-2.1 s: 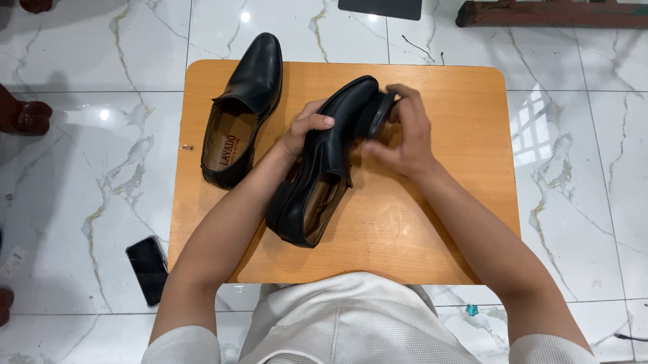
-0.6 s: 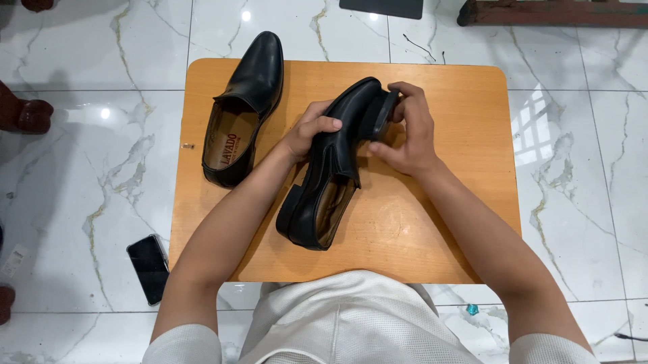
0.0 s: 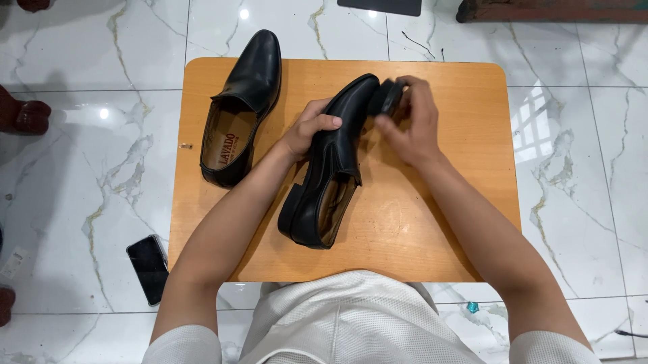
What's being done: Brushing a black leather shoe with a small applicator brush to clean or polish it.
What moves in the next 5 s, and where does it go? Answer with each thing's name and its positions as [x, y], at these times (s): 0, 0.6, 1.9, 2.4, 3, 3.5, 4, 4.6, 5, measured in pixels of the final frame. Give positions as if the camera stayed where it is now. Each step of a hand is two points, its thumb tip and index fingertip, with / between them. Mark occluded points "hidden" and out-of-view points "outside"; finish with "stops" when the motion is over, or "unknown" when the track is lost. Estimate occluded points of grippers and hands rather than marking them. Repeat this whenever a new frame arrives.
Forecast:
black leather loafer: [328, 162] [327, 162] [328, 161] [330, 159] [329, 161] [330, 161] [337, 172] stops
black oval shoe brush: [386, 99] [373, 124] [373, 119] [378, 111] [367, 133] [366, 129] [381, 115] [376, 128] [385, 111]
left hand: [344, 120]/[343, 123] [343, 119]/[342, 123] [343, 117]/[342, 120] [344, 118]/[345, 120] [335, 108]/[354, 87] [333, 102]/[355, 77] [353, 110]/[364, 80] [361, 116]/[370, 89] [364, 116]/[370, 87]
right hand: [375, 120]/[402, 106] [352, 160]/[389, 129] [360, 153]/[388, 125] [367, 128]/[393, 118] [363, 153]/[385, 135] [352, 166]/[382, 133] [365, 142]/[390, 99] [375, 150]/[393, 130] [396, 110]/[406, 97]

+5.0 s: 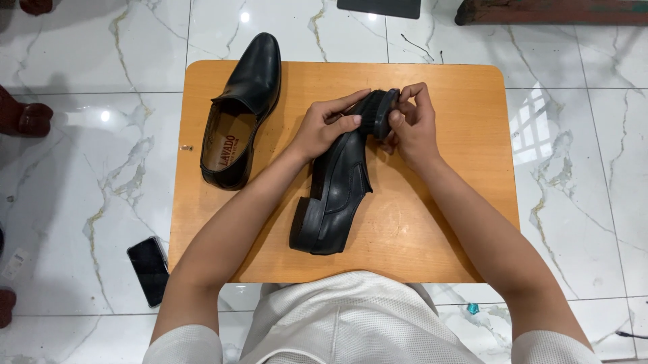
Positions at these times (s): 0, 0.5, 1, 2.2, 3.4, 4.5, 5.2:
black leather loafer: [338, 177] [348, 175] [342, 170] [337, 170] [331, 172] [328, 155] [327, 157]
black oval shoe brush: [383, 112] [387, 113] [380, 127] [377, 135] [375, 169] [364, 196] [358, 178]
left hand: [363, 117]/[368, 89] [372, 116]/[363, 89] [368, 111]/[351, 84] [363, 113]/[351, 84] [363, 114]/[354, 85] [333, 89]/[325, 80] [337, 91]/[329, 83]
right hand: [394, 112]/[404, 98] [399, 115]/[395, 85] [383, 136]/[377, 107] [375, 132]/[377, 124] [372, 177]/[368, 160] [368, 198]/[349, 178] [363, 176]/[355, 150]

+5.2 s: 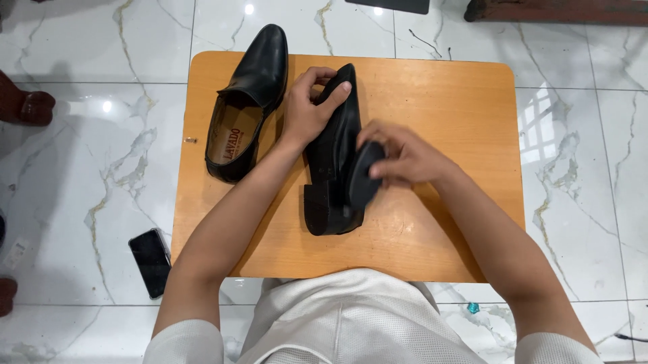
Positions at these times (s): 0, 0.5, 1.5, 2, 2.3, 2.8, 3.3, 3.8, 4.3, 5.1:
black oval shoe brush: [364, 175] [377, 155] [391, 99] [366, 138] [382, 118] [378, 112] [377, 137] [399, 86] [386, 125] [397, 98]
left hand: [345, 85]/[337, 78] [364, 116]/[349, 76] [329, 110]/[356, 78] [334, 115]/[356, 78] [334, 113]/[354, 75] [328, 109]/[344, 69] [328, 106]/[346, 73] [336, 109]/[354, 75] [343, 113]/[358, 80] [339, 117]/[356, 75]
right hand: [370, 173]/[362, 147] [380, 155]/[368, 129] [405, 94]/[389, 102] [371, 145]/[374, 150] [392, 126]/[397, 140] [394, 112]/[390, 124] [394, 137]/[388, 143] [415, 85]/[405, 99] [402, 112]/[394, 119] [416, 88]/[407, 104]

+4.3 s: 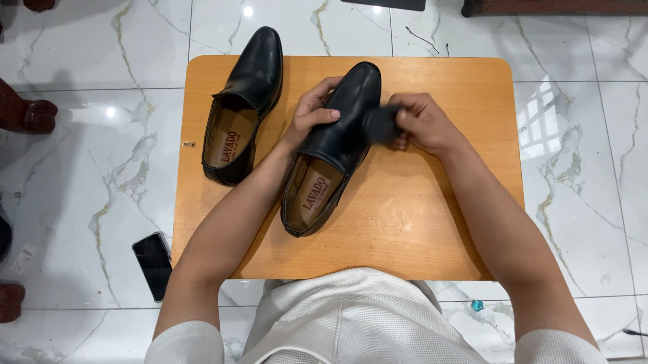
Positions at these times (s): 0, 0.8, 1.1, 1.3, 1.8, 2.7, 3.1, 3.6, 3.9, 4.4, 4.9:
black leather loafer: [331, 151] [331, 153] [333, 153] [333, 155] [334, 157] [335, 161] [350, 168] stops
black oval shoe brush: [382, 124] [392, 97] [380, 127] [389, 94] [383, 107] [377, 116] [395, 88] [389, 104] [389, 101] [397, 86] [391, 100]
left hand: [338, 113]/[352, 80] [334, 118]/[350, 76] [330, 119]/[354, 67] [338, 117]/[360, 67] [341, 118]/[360, 72] [340, 116]/[361, 67] [357, 120]/[370, 79] [358, 118]/[373, 76] [354, 109]/[372, 76] stops
right hand: [397, 111]/[390, 118] [411, 86]/[403, 103] [397, 106]/[392, 114] [407, 90]/[386, 86] [399, 105]/[378, 101] [390, 106]/[391, 121] [413, 85]/[405, 113] [408, 99]/[406, 121] [410, 96]/[403, 118] [419, 79]/[407, 103] [410, 87]/[400, 109]

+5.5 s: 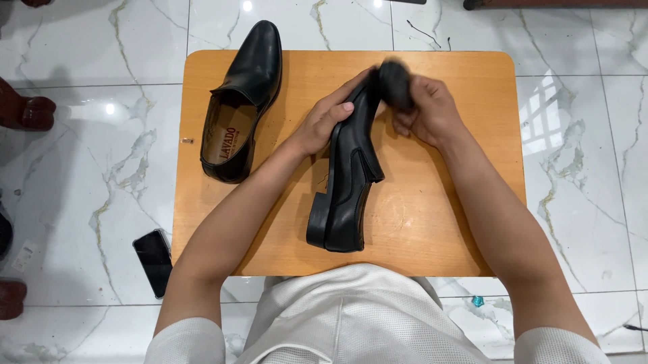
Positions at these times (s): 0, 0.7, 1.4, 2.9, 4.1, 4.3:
black oval shoe brush: [394, 85] [395, 82] [381, 115] [380, 101] [394, 156] [391, 159]
left hand: [352, 101]/[370, 66] [349, 108]/[370, 76] [340, 113]/[369, 76] [343, 98]/[370, 78] stops
right hand: [414, 78]/[403, 99] [416, 76]/[405, 98] [399, 103]/[391, 119] [393, 94]/[381, 95] [414, 166]/[388, 147] [406, 154]/[393, 150]

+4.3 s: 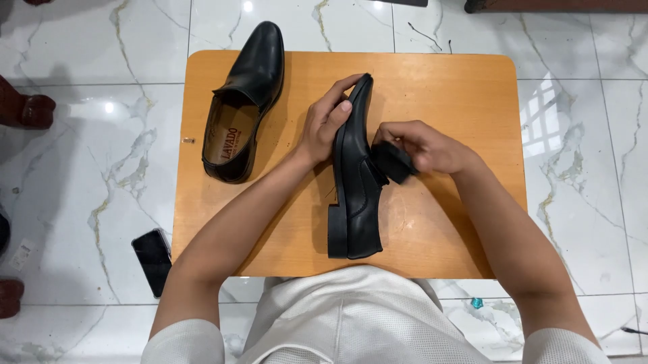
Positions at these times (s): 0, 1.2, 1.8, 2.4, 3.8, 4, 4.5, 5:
black leather loafer: [355, 170] [348, 173] [348, 174] [349, 174] [341, 178] stops
black oval shoe brush: [392, 162] [390, 141] [386, 149] [397, 130] [399, 109] [386, 145] [398, 110] [389, 134]
left hand: [348, 102]/[362, 75] [373, 109]/[360, 92] [373, 107]/[361, 94] [373, 109]/[359, 95] [370, 121]/[374, 98] stops
right hand: [407, 156]/[394, 152] [382, 133]/[397, 104] [375, 150]/[391, 115] [389, 118]/[395, 112] [419, 88]/[412, 98] [394, 123]/[391, 116] [421, 90]/[412, 100] [403, 108]/[394, 110]

